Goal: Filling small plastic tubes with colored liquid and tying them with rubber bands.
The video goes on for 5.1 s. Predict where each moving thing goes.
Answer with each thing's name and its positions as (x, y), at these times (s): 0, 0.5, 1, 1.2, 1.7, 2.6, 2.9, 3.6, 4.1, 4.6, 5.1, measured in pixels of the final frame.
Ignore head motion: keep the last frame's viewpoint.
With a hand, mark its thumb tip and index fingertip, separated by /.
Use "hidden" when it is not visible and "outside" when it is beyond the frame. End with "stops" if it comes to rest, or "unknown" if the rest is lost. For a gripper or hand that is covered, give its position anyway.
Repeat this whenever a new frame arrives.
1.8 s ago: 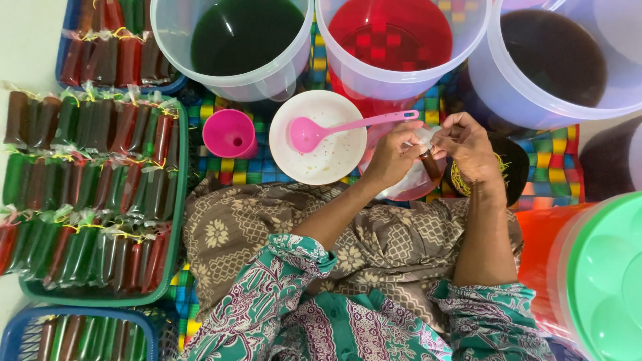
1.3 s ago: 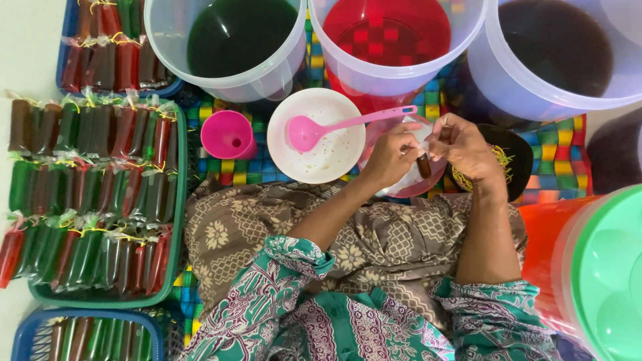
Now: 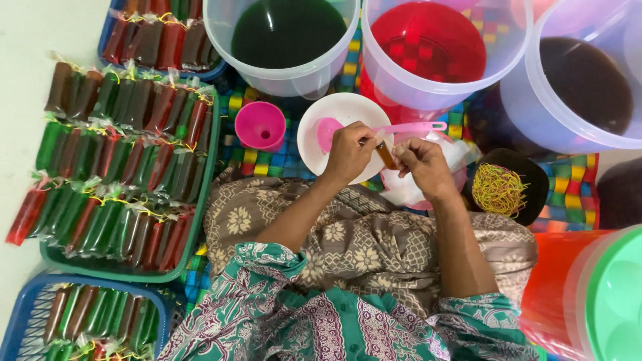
plastic tube of brown liquid: (385, 155) (354, 127) (324, 166) (324, 151) (356, 164) (352, 140) (332, 182) (330, 188) (351, 114) (328, 171) (348, 186)
yellow rubber band: (385, 145) (330, 137) (330, 150) (327, 146) (329, 151) (333, 146) (335, 159) (335, 163) (333, 146) (329, 159) (337, 156)
left hand: (376, 141)/(377, 142) (321, 125)/(320, 127) (321, 147)/(318, 146) (318, 138)/(320, 138) (326, 149)/(323, 150) (328, 139)/(327, 139) (328, 152)/(323, 154) (329, 154)/(323, 156) (328, 138)/(327, 140) (322, 155)/(321, 156) (334, 152)/(330, 152)
right hand: (399, 149)/(395, 155) (337, 157)/(332, 159) (349, 153)/(343, 155) (342, 155)/(337, 155) (355, 156)/(347, 160) (340, 164)/(334, 164) (355, 160)/(349, 164) (350, 160)/(345, 162) (337, 160)/(330, 161) (342, 163)/(337, 165) (348, 163)/(343, 167)

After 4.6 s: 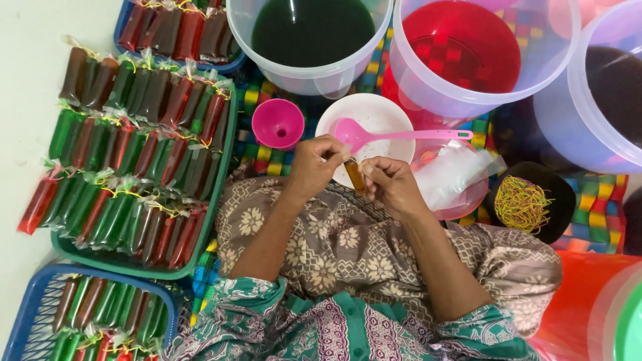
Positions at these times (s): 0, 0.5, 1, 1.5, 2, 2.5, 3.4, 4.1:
plastic tube of brown liquid: (354, 174) (376, 192) (365, 172) (385, 196) (355, 182) (357, 176) (360, 188) (357, 181)
yellow rubber band: (355, 161) (365, 160) (363, 157) (354, 170) (362, 174) (365, 168) (374, 173) (373, 181)
left hand: (349, 157)/(348, 158) (363, 156)/(359, 156) (359, 151)/(357, 149) (352, 166)/(348, 165) (356, 171)/(354, 168) (363, 170)/(362, 169) (373, 176)/(370, 173) (371, 179)/(371, 180)
right hand: (368, 166)/(363, 168) (376, 167)/(369, 171) (373, 163)/(367, 163) (369, 179)/(362, 179) (372, 176)/(367, 180) (375, 171)/(366, 165) (382, 170)/(376, 170) (378, 179)/(377, 181)

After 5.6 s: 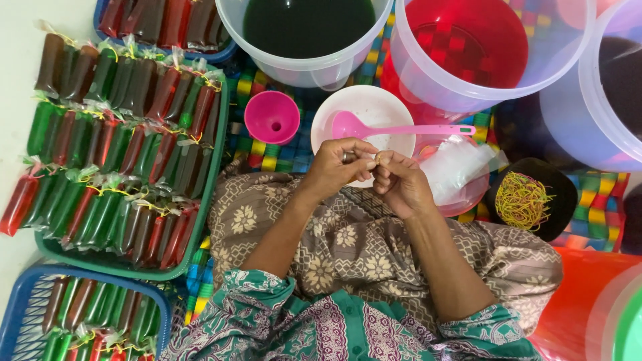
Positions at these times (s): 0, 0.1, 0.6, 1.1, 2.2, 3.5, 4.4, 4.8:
plastic tube of brown liquid: (351, 158) (352, 157) (362, 154) (354, 151) (353, 158) (388, 153) (373, 156) (357, 160)
yellow rubber band: (374, 160) (375, 160) (372, 156) (358, 159) (359, 158) (407, 134) (391, 138) (373, 140)
left hand: (371, 164)/(374, 152) (373, 162)/(377, 151) (373, 144)/(375, 145) (354, 130)/(354, 130) (354, 129)/(358, 127) (382, 169)/(380, 153) (361, 172)/(365, 163) (341, 172)/(349, 158)
right hand: (385, 158)/(379, 159) (385, 156)/(379, 158) (377, 152)/(375, 154) (361, 169)/(359, 174) (362, 168)/(362, 166) (393, 140)/(396, 138) (386, 146)/(412, 124) (369, 155)/(372, 132)

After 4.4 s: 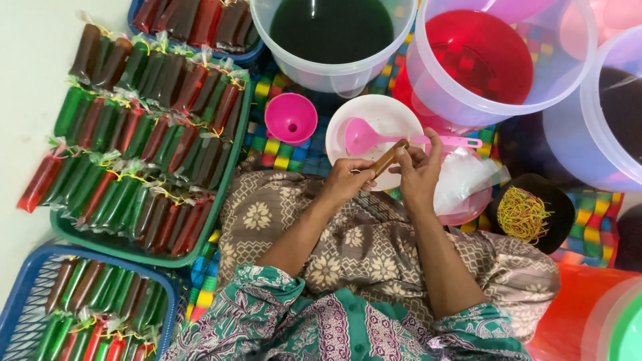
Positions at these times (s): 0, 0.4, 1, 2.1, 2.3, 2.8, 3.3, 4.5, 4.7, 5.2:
plastic tube of brown liquid: (387, 158) (372, 160) (306, 160) (163, 214) (163, 216) (163, 212) (163, 207) hidden hidden hidden
yellow rubber band: (406, 141) (390, 143) (322, 137) hidden hidden hidden hidden hidden hidden hidden
left hand: (374, 174)/(378, 165) (354, 172)/(363, 159) (303, 181)/(298, 160) (178, 239)/(163, 231) (172, 242)/(160, 233) (171, 226)/(157, 214) (174, 222)/(152, 209) (302, 162)/(306, 147) (354, 156)/(356, 144) (391, 149)/(384, 155)
right hand: (402, 149)/(428, 130) (384, 156)/(389, 134) (321, 150)/(322, 129) (185, 201)/(168, 193) (181, 202)/(161, 196) (181, 201)/(167, 189) (182, 199)/(168, 186) (315, 152)/(311, 131) (364, 146)/(363, 127) (451, 160)/(452, 164)

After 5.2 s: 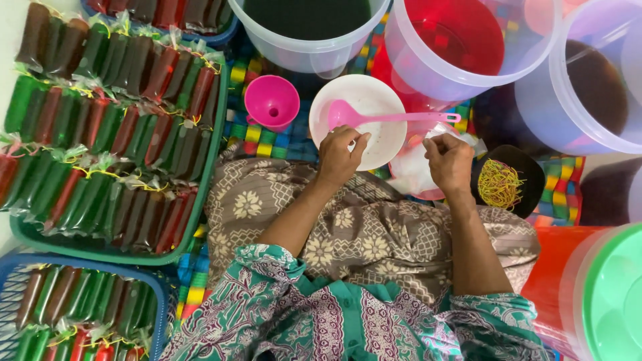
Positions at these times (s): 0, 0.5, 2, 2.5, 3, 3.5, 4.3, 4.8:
empty clear plastic tube: hidden hidden (422, 152) (430, 147) (445, 149) (432, 151) (422, 153) (416, 157)
left hand: (370, 136)/(363, 142) (369, 141)/(360, 152) (369, 147)/(361, 156) (367, 148)/(361, 157) (425, 159)/(424, 149) (422, 157)/(417, 159) (415, 157)/(412, 158) (410, 159)/(411, 158)
right hand: (426, 145)/(427, 149) (420, 163)/(419, 168) (411, 158)/(406, 157) (433, 146)/(427, 146) (447, 147)/(437, 151) (438, 145)/(439, 149) (431, 151)/(436, 128) (426, 157)/(429, 137)

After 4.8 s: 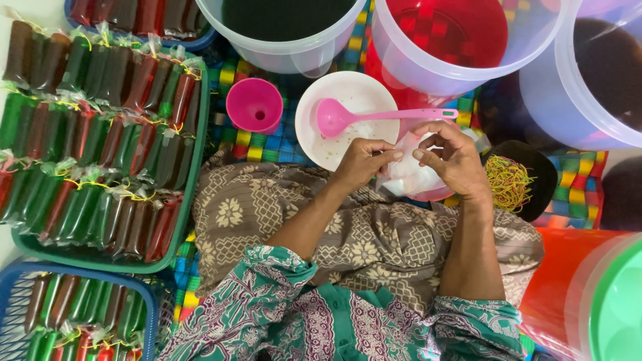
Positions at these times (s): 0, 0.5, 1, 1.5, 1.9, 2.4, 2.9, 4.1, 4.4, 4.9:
empty clear plastic tube: (404, 152) (398, 157) (395, 158) (386, 167) (384, 169) (410, 161) (390, 160) (321, 139) (256, 130) (242, 131)
left hand: (398, 155)/(399, 154) (400, 153)/(403, 159) (394, 156)/(395, 164) (396, 164)/(397, 156) (395, 168)/(397, 151) (388, 185)/(385, 181) (394, 169)/(395, 152) (320, 151)/(318, 139) (264, 139)/(259, 132) (250, 139)/(246, 134)
right hand: (414, 153)/(417, 132) (411, 158)/(410, 146) (412, 155)/(409, 151) (406, 162)/(402, 154) (402, 166)/(399, 159) (426, 157)/(427, 155) (404, 158)/(402, 158) (389, 156)/(390, 139) (357, 147)/(357, 139) (274, 143)/(269, 116)

